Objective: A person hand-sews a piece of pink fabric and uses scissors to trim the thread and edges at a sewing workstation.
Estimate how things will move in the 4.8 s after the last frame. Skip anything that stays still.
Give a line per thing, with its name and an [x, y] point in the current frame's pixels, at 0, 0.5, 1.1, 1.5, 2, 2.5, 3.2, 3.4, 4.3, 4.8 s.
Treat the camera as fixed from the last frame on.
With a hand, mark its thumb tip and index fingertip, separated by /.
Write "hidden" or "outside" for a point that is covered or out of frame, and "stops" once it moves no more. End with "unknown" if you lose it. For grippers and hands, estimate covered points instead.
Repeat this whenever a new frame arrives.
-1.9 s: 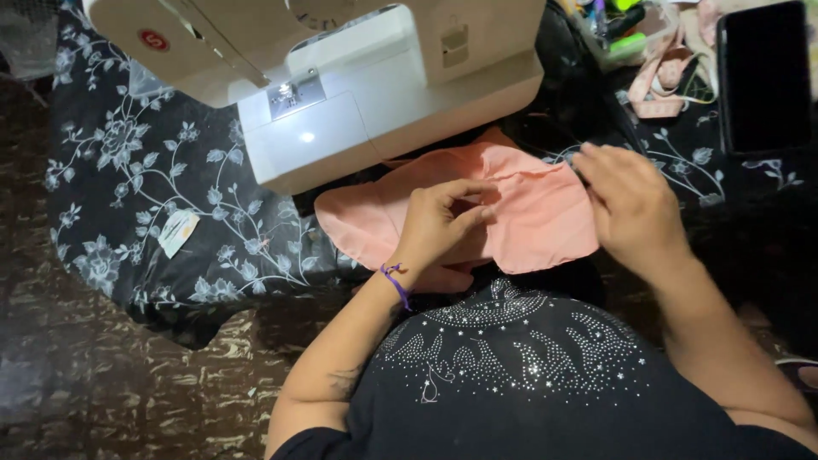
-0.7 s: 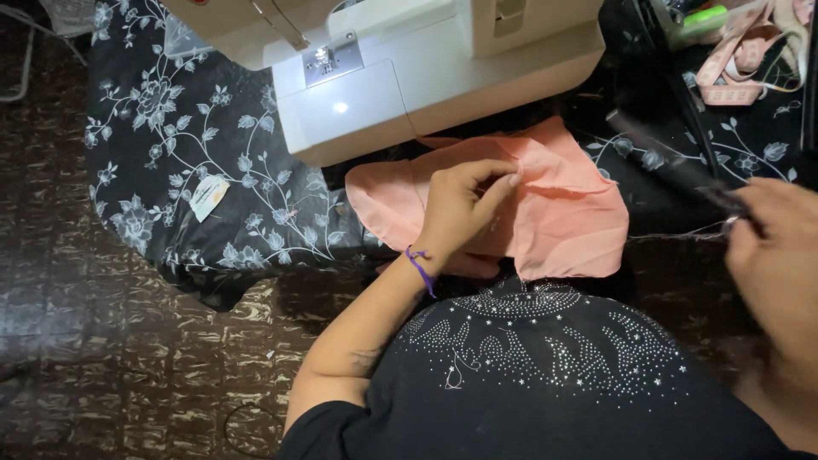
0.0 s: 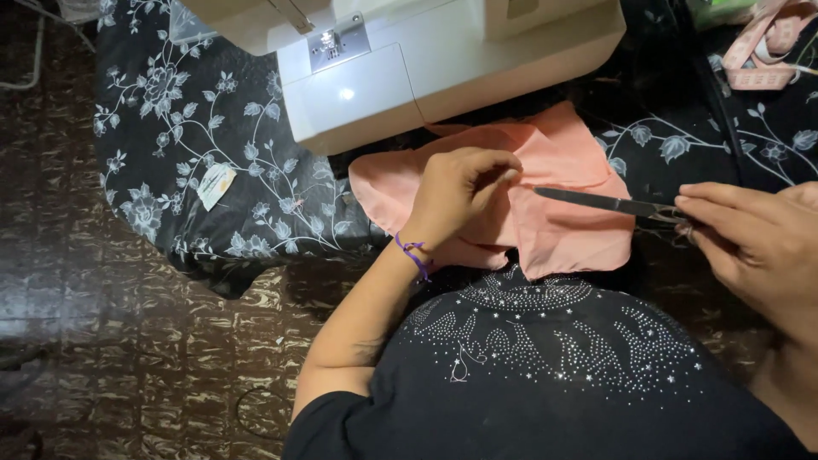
pink fabric garment piece: [514, 198] [507, 201] [507, 199] [504, 196] [506, 194] [508, 193] [511, 192] [506, 195] [495, 202] [491, 206]
metal scissors: [633, 207] [621, 201] [608, 212] [605, 213] [592, 207] [643, 185] [639, 198] [650, 221] [633, 236] [626, 232]
left hand: [516, 176]/[516, 170] [497, 173]/[503, 165] [507, 191]/[522, 162] [506, 204]/[520, 162] [513, 214]/[525, 164] [505, 209]/[519, 152] [546, 208]/[557, 178] [545, 209]/[561, 158] [506, 239]/[539, 148] [497, 248]/[536, 147]
right hand: [689, 217]/[679, 201] [666, 228]/[673, 194] [652, 234]/[650, 204] [654, 229]/[648, 203] [638, 218]/[632, 199] [691, 209]/[691, 187] [649, 236]/[688, 193] [677, 222]/[695, 203] [676, 249]/[701, 221] [669, 228]/[702, 217]

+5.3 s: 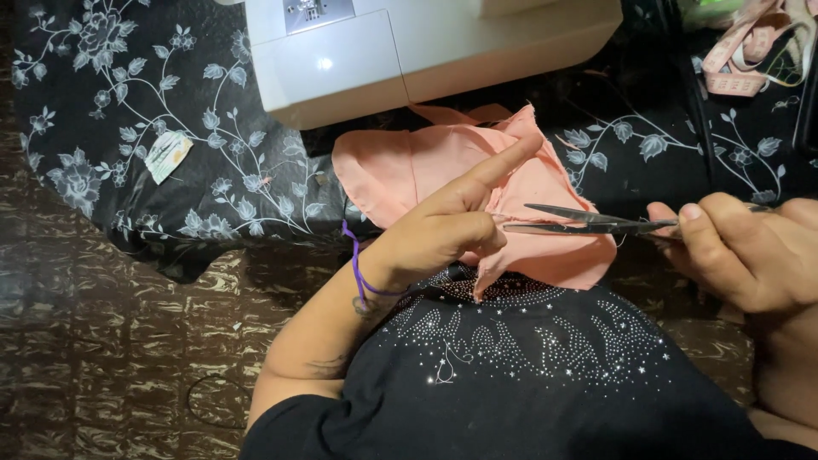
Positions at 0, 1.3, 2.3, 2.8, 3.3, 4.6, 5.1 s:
metal scissors: [613, 226] [618, 223] [611, 226] [609, 231] [604, 233] [617, 218] [601, 179]
left hand: [487, 237]/[537, 139] [514, 220]/[536, 130] [499, 231]/[530, 129] [499, 245]/[534, 135] [509, 247]/[539, 136] [495, 241]/[523, 133] [459, 231]/[509, 180]
right hand: [653, 215]/[691, 212] [668, 205]/[683, 208] [656, 238]/[677, 202] [650, 239]/[676, 204] [637, 231]/[671, 208] [635, 227]/[707, 227] [564, 210]/[589, 203]

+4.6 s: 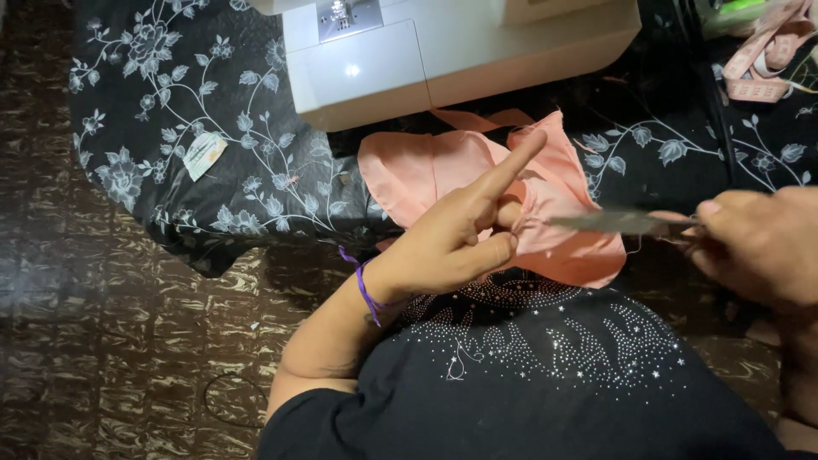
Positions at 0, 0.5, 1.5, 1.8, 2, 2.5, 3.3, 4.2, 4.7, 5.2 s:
pink fabric garment piece: [505, 194] [506, 190] [483, 197] [491, 200] [490, 206] [483, 199] [481, 210] [479, 201] [476, 202] [478, 211]
metal scissors: [633, 222] [616, 182] [551, 179] [602, 185] [620, 184] [595, 215] [590, 229] [595, 232] [593, 229] [636, 206]
left hand: [510, 239]/[539, 135] [476, 229]/[525, 181] [488, 223]/[493, 186] [475, 218]/[490, 218] [475, 208]/[502, 196] [504, 224]/[496, 173] [508, 261]/[514, 190] [503, 261]/[519, 193] [502, 262]/[513, 189] [499, 247]/[503, 175]
right hand: [651, 232]/[725, 232] [579, 213]/[604, 206] [536, 202]/[545, 185] [552, 213]/[582, 199] [559, 226]/[597, 213] [574, 215]/[605, 195] [622, 231]/[624, 189] [616, 226]/[636, 202] [629, 229]/[642, 200] [606, 233]/[655, 178]

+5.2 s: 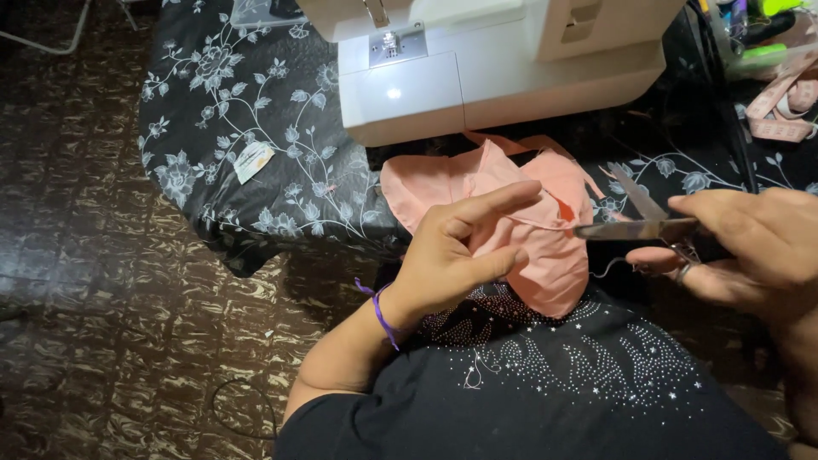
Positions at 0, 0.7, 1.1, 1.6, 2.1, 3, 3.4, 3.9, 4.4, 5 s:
pink fabric garment piece: [509, 220] [510, 221] [512, 215] [509, 220] [517, 220] [534, 225] [546, 232] [538, 231] [517, 224] [512, 222]
metal scissors: [658, 227] [584, 177] [590, 194] [642, 176] [682, 168] [699, 132] [729, 143] [683, 140] [729, 138] [714, 155]
left hand: [527, 254]/[533, 188] [507, 229]/[510, 194] [468, 209]/[464, 191] [454, 210]/[449, 191] [458, 194]/[446, 166] [561, 199]/[558, 202] [597, 202]/[597, 207] [605, 211]/[605, 218] [603, 217]/[599, 224] [605, 232]/[606, 225]
right hand: [629, 252]/[677, 202] [572, 223]/[570, 178] [610, 186]/[608, 179] [658, 210]/[658, 180] [686, 229]/[711, 186] [644, 181]/[674, 165] [655, 201]/[705, 181] [626, 208]/[663, 185] [636, 216]/[678, 200] [630, 231]/[671, 210]

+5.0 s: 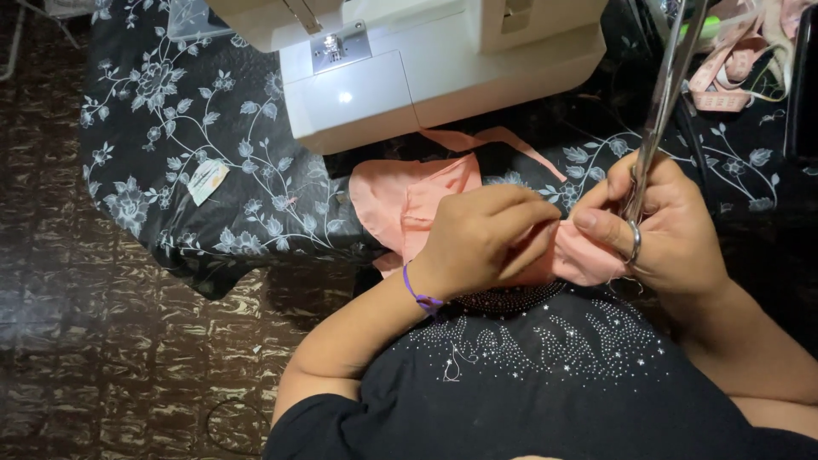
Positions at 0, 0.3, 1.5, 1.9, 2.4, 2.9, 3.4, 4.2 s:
metal scissors: [652, 134] [651, 135] [654, 141] [660, 130] [660, 133] [662, 132] [655, 135] [652, 152]
left hand: [555, 222]/[555, 215] [546, 214]/[548, 218] [563, 228]/[561, 229] [553, 228]/[559, 236] [556, 235]/[557, 234] [543, 231]/[546, 243] [557, 233]/[555, 231] [533, 218]/[534, 224]
right hand: [581, 217]/[618, 192] [581, 219]/[616, 193] [576, 236]/[620, 216] [583, 227]/[623, 206] [588, 220]/[626, 197] [590, 220]/[627, 195] [584, 224]/[622, 201] [610, 223]/[655, 175]

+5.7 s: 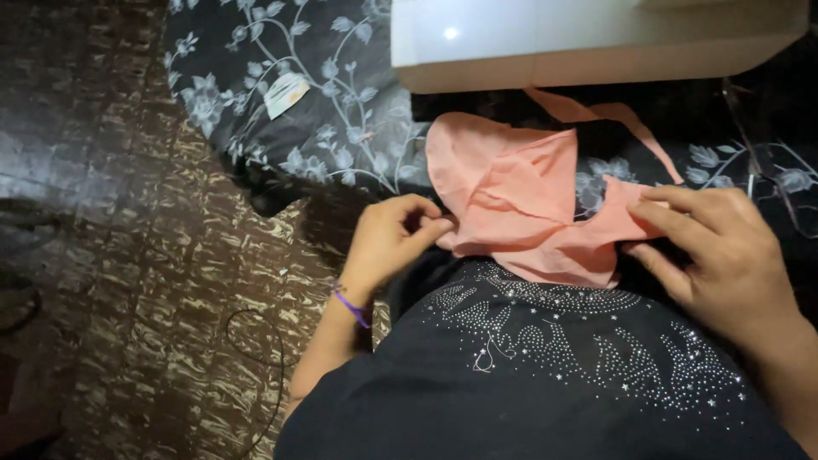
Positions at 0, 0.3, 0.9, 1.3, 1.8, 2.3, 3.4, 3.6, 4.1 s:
pink fabric garment piece: [530, 204] [526, 203] [568, 190] [562, 181] [573, 183] [581, 180] [573, 172] [568, 196] [618, 189]
left hand: [445, 224]/[440, 220] [465, 236]/[461, 239] [481, 185]/[490, 170] [487, 206]/[484, 150] [476, 198]/[471, 146] [472, 203]/[463, 148] [575, 221]/[586, 163] [692, 194]/[706, 134] [814, 16]/outside
right hand: [634, 244]/[638, 206] [648, 211]/[642, 206] [591, 239]/[623, 212] [651, 218]/[665, 208] [700, 244]/[704, 248] [734, 239]/[743, 245] [737, 180]/[746, 182] [723, 189]/[744, 185] [712, 169]/[692, 159]

